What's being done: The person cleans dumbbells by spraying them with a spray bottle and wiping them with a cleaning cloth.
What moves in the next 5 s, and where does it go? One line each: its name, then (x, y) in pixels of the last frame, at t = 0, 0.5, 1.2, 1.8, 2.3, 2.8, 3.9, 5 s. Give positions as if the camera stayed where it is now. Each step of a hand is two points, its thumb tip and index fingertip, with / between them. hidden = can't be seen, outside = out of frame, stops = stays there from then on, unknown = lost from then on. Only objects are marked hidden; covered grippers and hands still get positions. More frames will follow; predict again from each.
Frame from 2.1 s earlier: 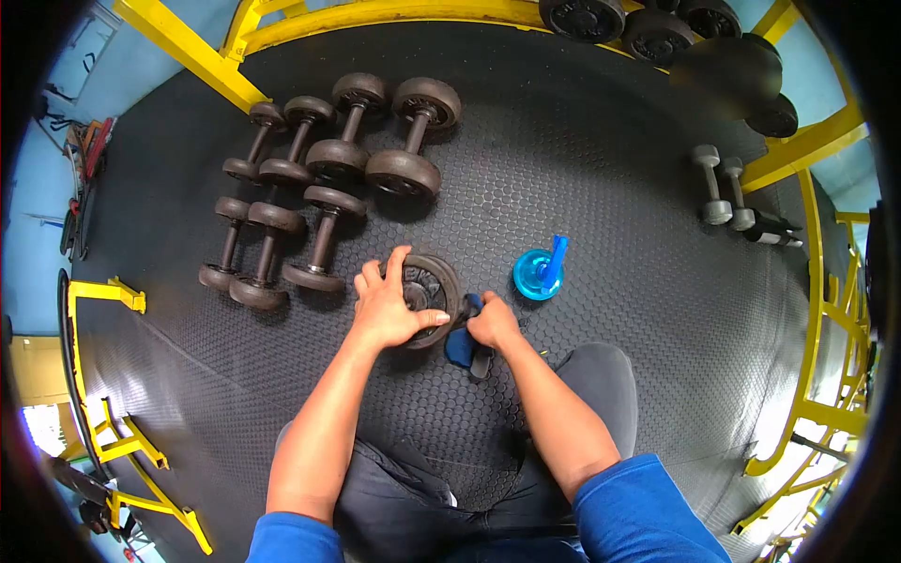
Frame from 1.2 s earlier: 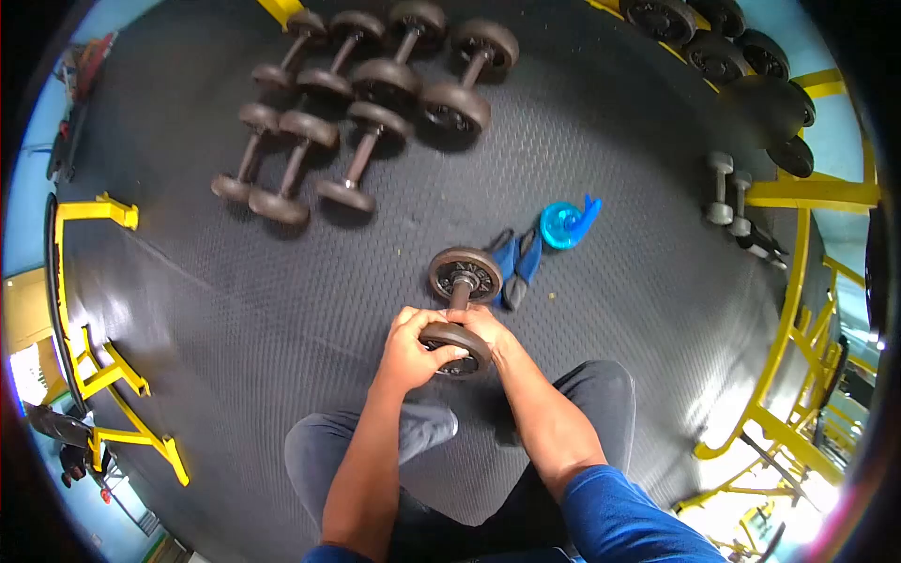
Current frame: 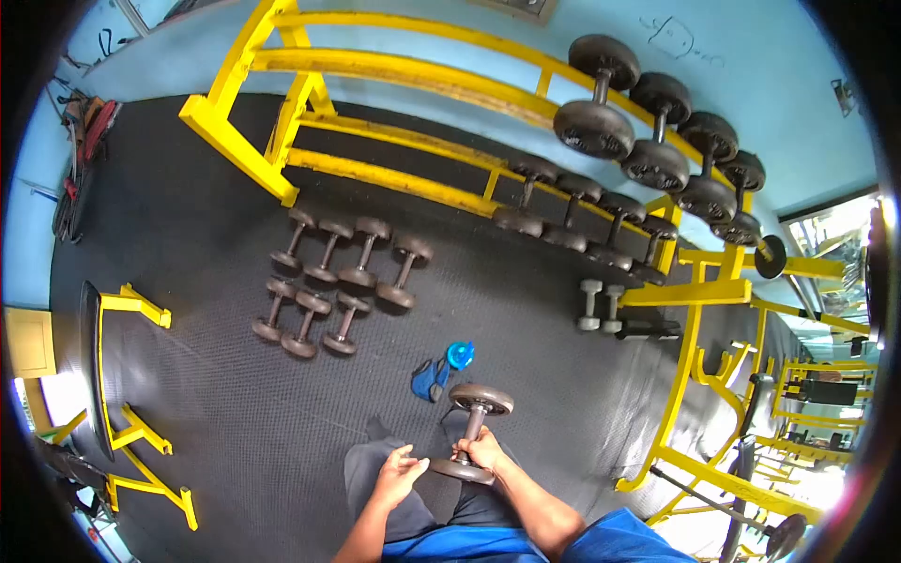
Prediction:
dark round-plate dumbbell: (473, 426) (527, 215) (531, 51) (530, 73) (530, 70) (522, 49) (508, 104) hidden
blue cleaning cloth: (429, 379) (429, 379) (429, 379) (429, 379) (429, 379) (429, 379) (429, 379) (388, 382)
left hand: (427, 463)/(410, 448) (477, 272)/(435, 254) (508, 47)/(499, 59) (505, 69)/(504, 81) (503, 63)/(489, 84) (497, 87)/(465, 94) (381, 373)/(373, 359) (341, 348)/(348, 337)
right hand: (455, 445)/(463, 437) (503, 214)/(518, 203) (516, 45)/(527, 44) (519, 71)/(528, 69) (521, 60)/(539, 63) (493, 57)/(502, 43) (404, 373)/(418, 370) (390, 388)/(395, 386)

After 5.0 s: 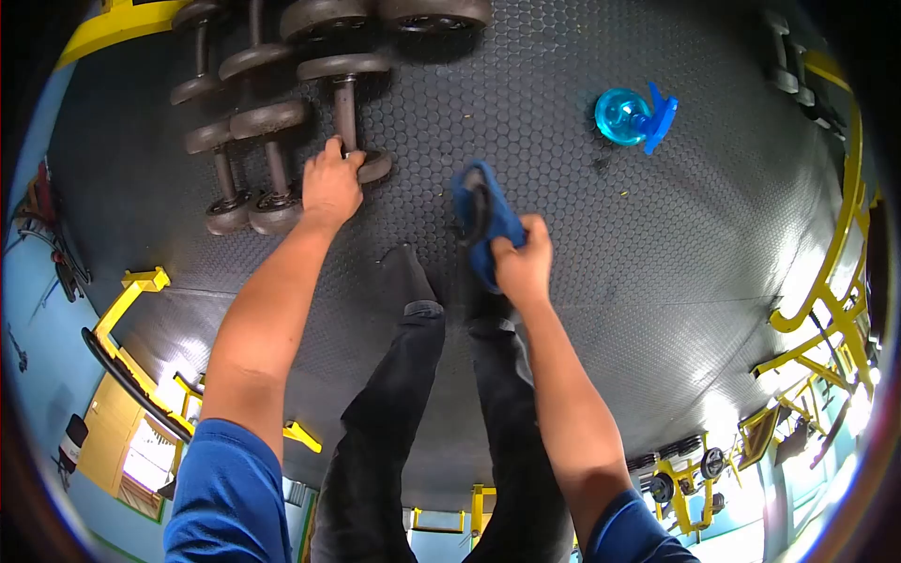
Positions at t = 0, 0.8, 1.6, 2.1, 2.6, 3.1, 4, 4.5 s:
dark 6 kg round-plate dumbbell: (345, 120) (494, 183) (491, 126) (491, 126) (491, 126) (490, 145) stops
blue cleaning cloth: (487, 218) (544, 244) (477, 229) (407, 199) (435, 139) (437, 145) (434, 138) (432, 130)
blue spray bottle: (628, 117) (628, 117) (628, 117) (628, 117) (622, 120) (616, 234) (608, 209) (603, 232)
left hand: (352, 180)/(359, 148) (483, 189)/(481, 172) (470, 199)/(445, 159) (433, 179)/(369, 172) (464, 118)/(439, 115) (445, 150)/(414, 146) (431, 147)/(439, 133) (430, 143)/(422, 127)
right hand: (498, 239)/(510, 229) (532, 261)/(540, 221) (457, 258)/(500, 212) (623, 172)/(663, 148) (621, 119)/(637, 104) (592, 249)/(544, 185) (563, 199)/(544, 150) (558, 218)/(531, 169)

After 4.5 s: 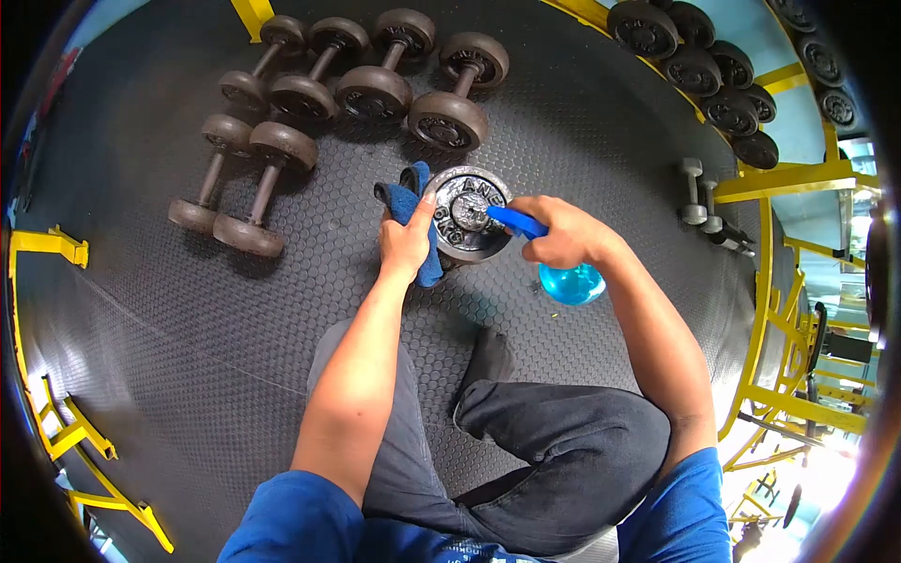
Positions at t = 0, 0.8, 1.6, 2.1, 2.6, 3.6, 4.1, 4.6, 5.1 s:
dark 6 kg round-plate dumbbell: (467, 215) (464, 214) (482, 211) (482, 211) (454, 210) (476, 218) (453, 224) (453, 248) (482, 228)
blue cleaning cloth: (411, 215) (408, 219) (466, 155) (474, 175) (465, 202) (475, 189) (500, 228) (450, 219) (461, 215)
blue spray bottle: (565, 267) (576, 247) (552, 245) stops
left hand: (428, 197)/(416, 195) (427, 199)/(421, 214) (499, 164)/(465, 137) (436, 89)/(435, 126) (442, 117)/(456, 158) (448, 102)/(457, 132) (438, 118)/(429, 138) (445, 122)/(449, 142) (455, 135)/(453, 151)
right hand: (531, 249)/(511, 218) (563, 241)/(532, 198) (554, 271)/(595, 220) (460, 198)/(459, 172) (439, 240)/(429, 219) (427, 243)/(424, 227) (475, 212)/(512, 182) (447, 241)/(434, 185) (444, 243)/(435, 215)

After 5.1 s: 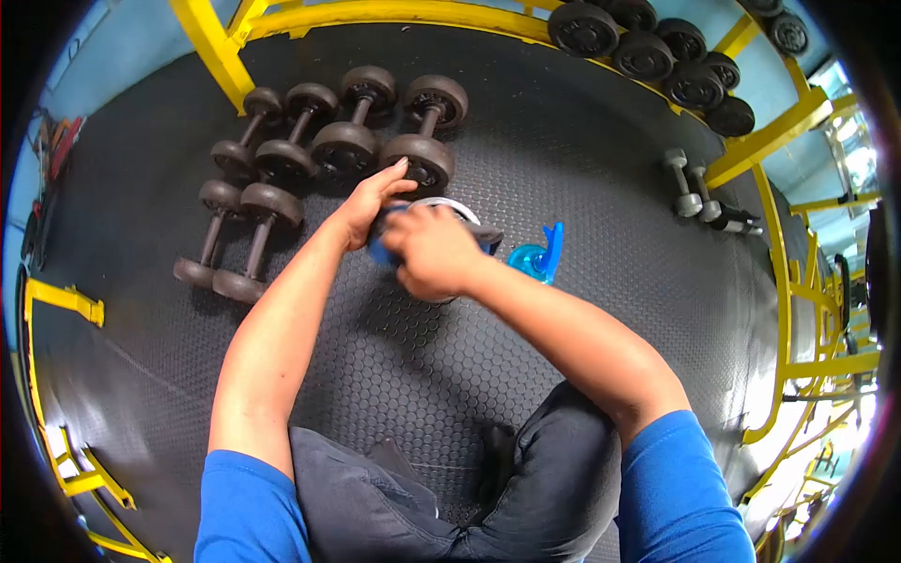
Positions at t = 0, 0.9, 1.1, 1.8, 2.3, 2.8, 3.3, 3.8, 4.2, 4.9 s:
dark 6 kg round-plate dumbbell: (439, 242) (426, 249) (419, 251) (436, 246) (436, 283) (448, 251) (477, 241) (470, 247) (469, 286) (469, 291)
blue cleaning cloth: (422, 236) (448, 225) (457, 231) (476, 268) (458, 257) (474, 232) (462, 283) (497, 300) (475, 264) (461, 302)
left hand: (403, 162)/(414, 183) (404, 167)/(409, 189) (404, 167)/(406, 190) (430, 193)/(420, 206) (429, 239)/(411, 220) (405, 254)/(410, 260) (444, 194)/(432, 216) (462, 189)/(436, 183) (457, 237)/(438, 247) (438, 261)/(431, 229)
right hand: (409, 266)/(398, 241) (448, 221)/(435, 185) (458, 226)/(450, 191) (478, 274)/(479, 234) (445, 229)/(446, 213) (472, 220)/(480, 197) (417, 316)/(417, 298) (494, 297)/(510, 268) (465, 279)/(475, 239) (431, 286)/(429, 284)

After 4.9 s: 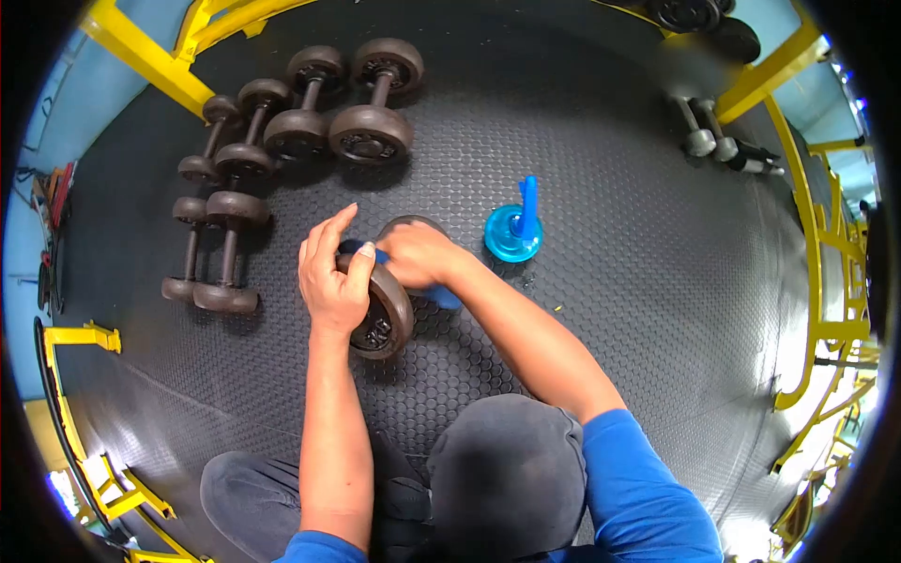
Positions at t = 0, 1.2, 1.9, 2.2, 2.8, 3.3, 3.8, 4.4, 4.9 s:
dark 6 kg round-plate dumbbell: (389, 284) (387, 286) (383, 293) (415, 285) (412, 275) (389, 291) (385, 292) (395, 300) (400, 290)
blue cleaning cloth: (422, 284) (396, 337) (390, 237) (393, 278) (382, 374) (429, 256) (467, 326) (386, 246) (350, 214)
blue spray bottle: (515, 229) (515, 229) (515, 229) (515, 229) (515, 229) (515, 229) (515, 229) (515, 229) (506, 252)
left hand: (367, 247)/(353, 212) (316, 262)/(314, 242) (361, 251)/(326, 212) (389, 262)/(329, 209) (378, 235)/(368, 236) (354, 271)/(350, 283) (347, 273)/(344, 279) (388, 247)/(372, 245) (350, 213)/(331, 199)
right hand: (383, 272)/(385, 268) (383, 346)/(369, 317) (386, 237)/(373, 241) (309, 220)/(292, 243) (374, 310)/(358, 322) (408, 291)/(386, 264) (474, 322)/(479, 295) (479, 235)/(444, 246) (496, 237)/(513, 194)

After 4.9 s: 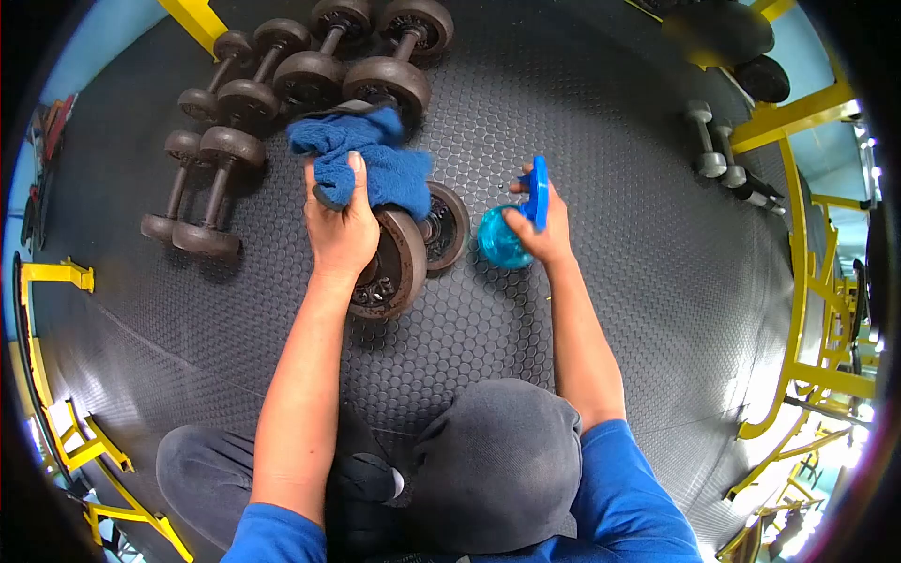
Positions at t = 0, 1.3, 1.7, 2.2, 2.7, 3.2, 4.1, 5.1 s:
dark 6 kg round-plate dumbbell: (403, 251) (407, 250) (407, 256) (404, 249) (397, 244) (405, 264) (377, 256) (400, 227)
blue cleaning cloth: (362, 159) (391, 161) (398, 178) (467, 223) (441, 257) (430, 189) (445, 242) (425, 229)
blue spray bottle: (512, 231) (531, 222) stops
left hand: (363, 158)/(342, 141) (402, 161)/(389, 160) (408, 176)/(392, 168) (407, 188)/(393, 196) (387, 201)/(375, 207) (410, 255)/(396, 247) (358, 245)/(346, 204) (369, 256)/(383, 256)
right hand: (505, 213)/(530, 173) (566, 258)/(592, 214) (433, 222)/(398, 147) (433, 277)/(441, 249) (414, 299)/(417, 277) (374, 230)/(374, 224) (431, 263)/(477, 232) (412, 262)/(405, 248)

